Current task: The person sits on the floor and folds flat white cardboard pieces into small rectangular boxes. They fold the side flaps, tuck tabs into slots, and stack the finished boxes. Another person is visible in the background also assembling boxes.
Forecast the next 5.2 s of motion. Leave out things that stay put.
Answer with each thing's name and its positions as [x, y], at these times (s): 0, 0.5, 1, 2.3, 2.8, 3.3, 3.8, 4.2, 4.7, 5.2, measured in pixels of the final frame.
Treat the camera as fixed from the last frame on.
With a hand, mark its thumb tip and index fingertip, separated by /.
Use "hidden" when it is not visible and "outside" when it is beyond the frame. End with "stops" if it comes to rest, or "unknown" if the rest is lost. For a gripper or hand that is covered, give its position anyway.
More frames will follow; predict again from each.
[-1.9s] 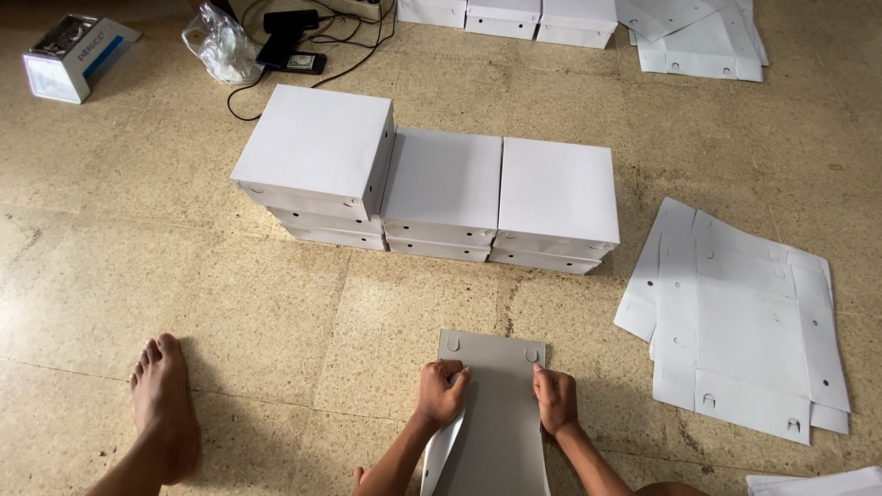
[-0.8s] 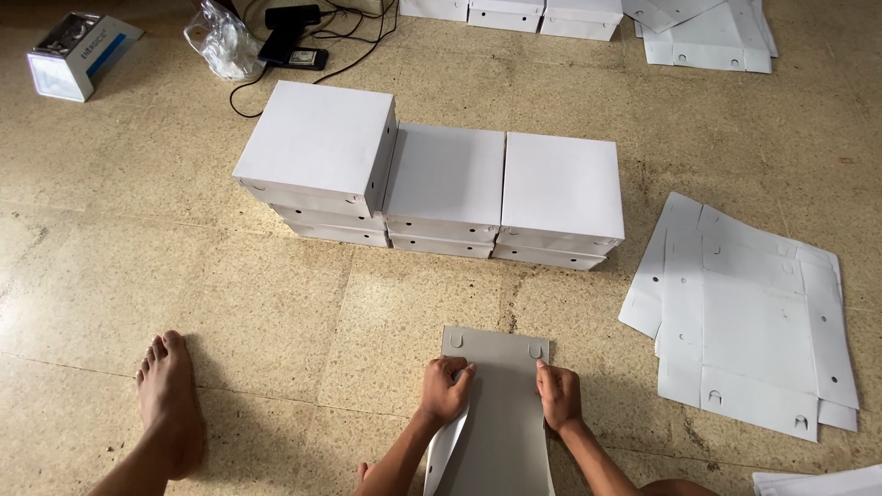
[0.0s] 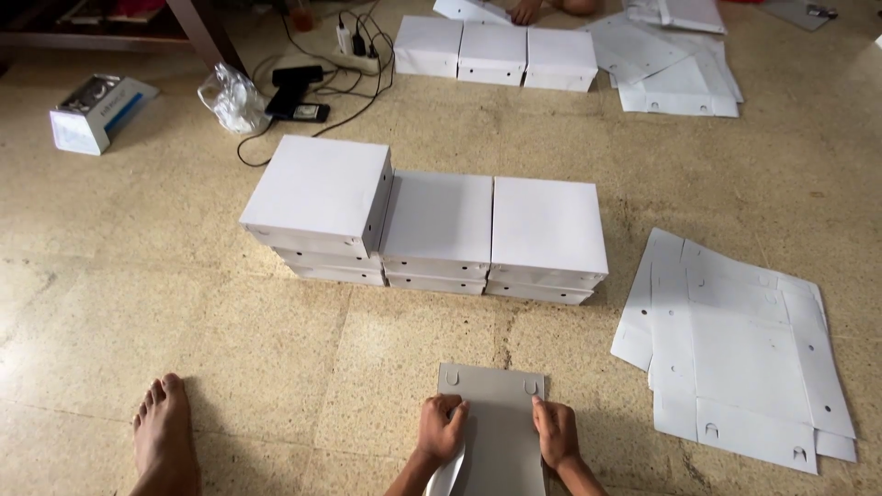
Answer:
white cardboard box with gray interior: [493, 444] [493, 419] [493, 426] [499, 458] [476, 461] [487, 421] [485, 409] [481, 403] [477, 401] [478, 396]
left hand: [466, 403]/[452, 425] [464, 401]/[446, 419] [458, 400]/[444, 421] [453, 390]/[446, 409] [447, 377]/[444, 388] [540, 463]/[528, 441] [544, 493]/[543, 482] [543, 494]/[531, 462] [541, 477]/[536, 454] [537, 459]/[538, 474]
right hand: [535, 399]/[544, 431] [537, 398]/[543, 429] [535, 399]/[546, 429] [551, 388]/[530, 406] [505, 421]/[515, 400] [561, 417]/[567, 442] [548, 467]/[545, 479] [537, 457]/[530, 452] [535, 457]/[529, 447] [549, 445]/[541, 458]

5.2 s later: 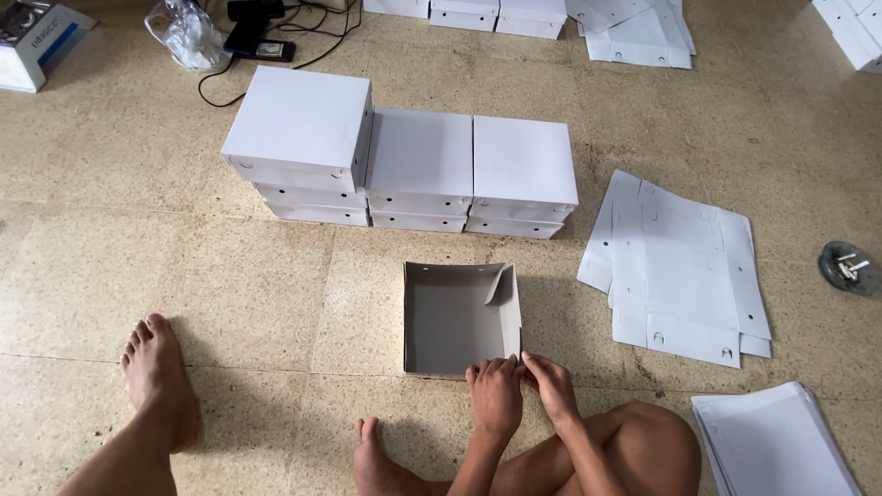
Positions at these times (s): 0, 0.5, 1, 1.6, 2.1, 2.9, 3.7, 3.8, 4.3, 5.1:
white cardboard box with gray interior: [462, 320] [464, 320] [461, 318] [460, 318] [452, 326] [470, 324] [453, 350] [446, 349] [458, 389] [459, 390]
left hand: [515, 367]/[517, 379] [516, 367]/[519, 379] [508, 370]/[514, 375] [504, 370]/[507, 374] [502, 369]/[507, 363] [513, 386]/[519, 389] [506, 381]/[514, 371] [507, 374]/[512, 374] [525, 368]/[519, 354] [523, 370]/[521, 344]
right hand: [525, 357]/[518, 368] [529, 354]/[521, 361] [523, 355]/[514, 363] [517, 362]/[514, 358] [526, 362]/[513, 358] [531, 366]/[526, 351] [523, 363]/[522, 342] [518, 359]/[528, 342] [526, 354]/[517, 353] [533, 354]/[533, 374]

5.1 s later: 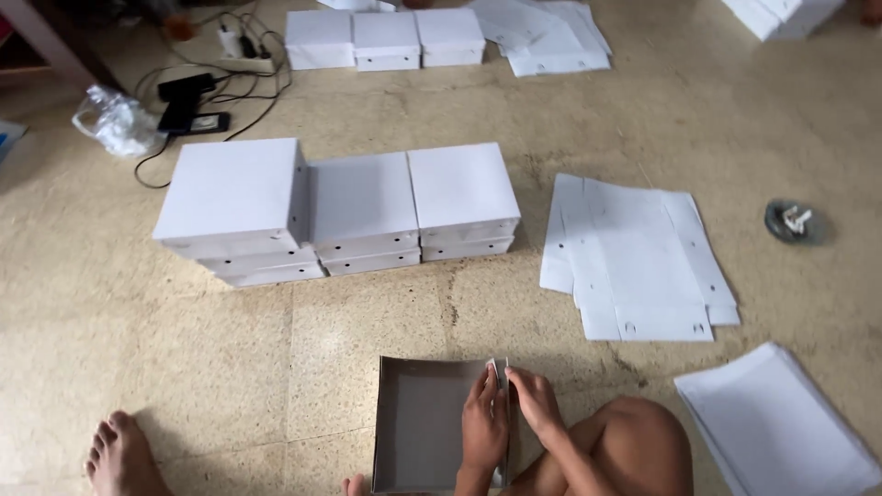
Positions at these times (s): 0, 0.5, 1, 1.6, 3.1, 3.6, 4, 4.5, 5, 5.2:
white cardboard box with gray interior: [441, 424] [439, 436] [440, 430] [437, 435] [377, 434] [443, 423] [453, 422] [440, 415] stops
left hand: [499, 390]/[494, 364] [494, 391]/[490, 369] [502, 407]/[500, 380] [503, 410]/[498, 383] [73, 439]/[71, 422] [358, 398]/[343, 387] [523, 394]/[504, 378] [515, 399]/[501, 373] [502, 389]/[500, 373] [502, 389]/[501, 374]
right hand: [509, 370]/[513, 390] [507, 371]/[507, 391] [502, 382]/[508, 398] [500, 388]/[501, 397] [329, 285]/[302, 270] [484, 231]/[471, 209] [665, 372]/[654, 363] [524, 401]/[527, 384] [486, 401]/[494, 379] [504, 384]/[493, 379]

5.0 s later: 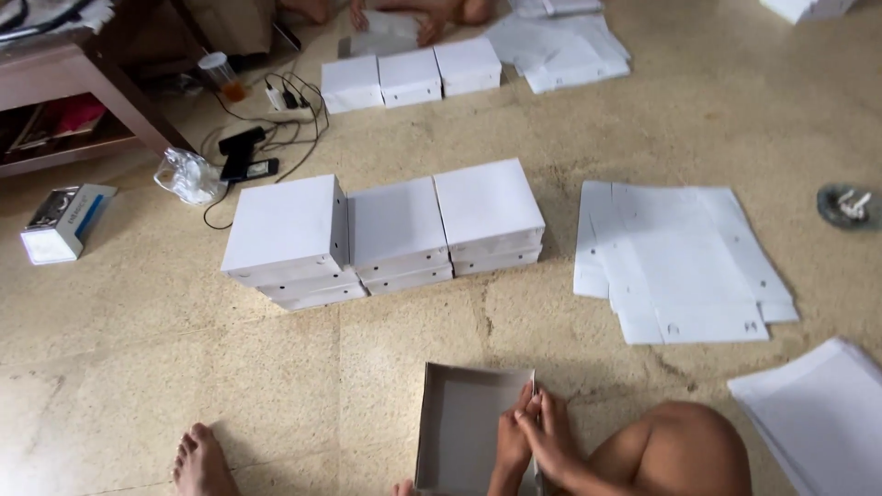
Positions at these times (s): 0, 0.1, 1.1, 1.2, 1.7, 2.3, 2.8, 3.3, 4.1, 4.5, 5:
white cardboard box with gray interior: [475, 430] [478, 427] [458, 396] [460, 395] [463, 393] [468, 409] stops
left hand: [536, 396]/[534, 381] [535, 396]/[535, 382] [528, 380]/[526, 360] [529, 378]/[525, 356] [518, 369]/[525, 358] [515, 367]/[520, 364] [516, 371]/[521, 366] [517, 373]/[521, 366] stops
right hand: [522, 409]/[530, 388] [539, 392]/[528, 387] [525, 367]/[522, 380] [526, 367]/[524, 380] [530, 367]/[529, 367] [533, 368]/[527, 372] [531, 372]/[530, 370] [532, 374]/[532, 376] stops

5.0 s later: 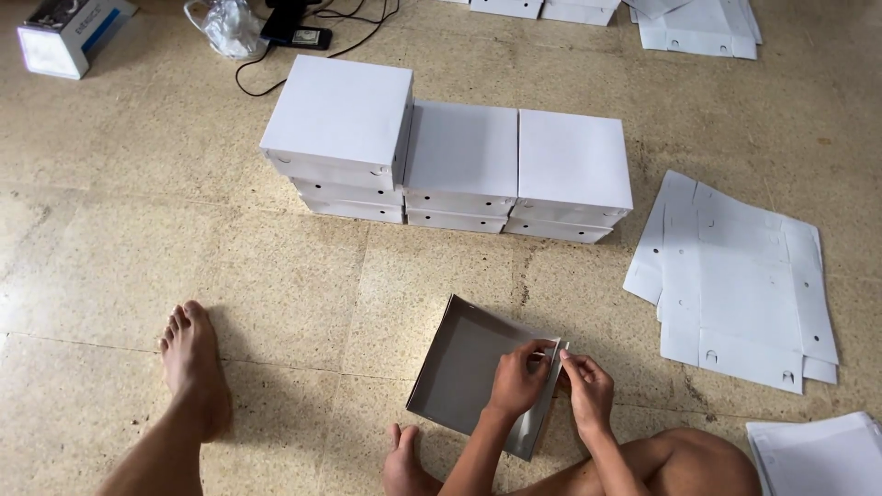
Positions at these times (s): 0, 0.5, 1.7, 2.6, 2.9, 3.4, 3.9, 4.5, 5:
white cardboard box with gray interior: [485, 376] [485, 377] [480, 374] [479, 372] [478, 374] [478, 374] [512, 338] [511, 323] [512, 324]
left hand: [545, 359]/[555, 346] [544, 360]/[554, 347] [544, 359]/[552, 346] [544, 366]/[553, 348] [541, 365]/[548, 349] [553, 366]/[551, 367] [552, 400]/[552, 406] [459, 384]/[472, 365] [462, 381]/[473, 380]
right hand: [563, 353]/[560, 366] [563, 354]/[559, 365] [561, 353]/[559, 363] [556, 364]/[557, 351] [555, 366]/[555, 352] [550, 367]/[551, 353] [566, 396]/[559, 363] [548, 390]/[549, 370] [559, 394]/[549, 385]

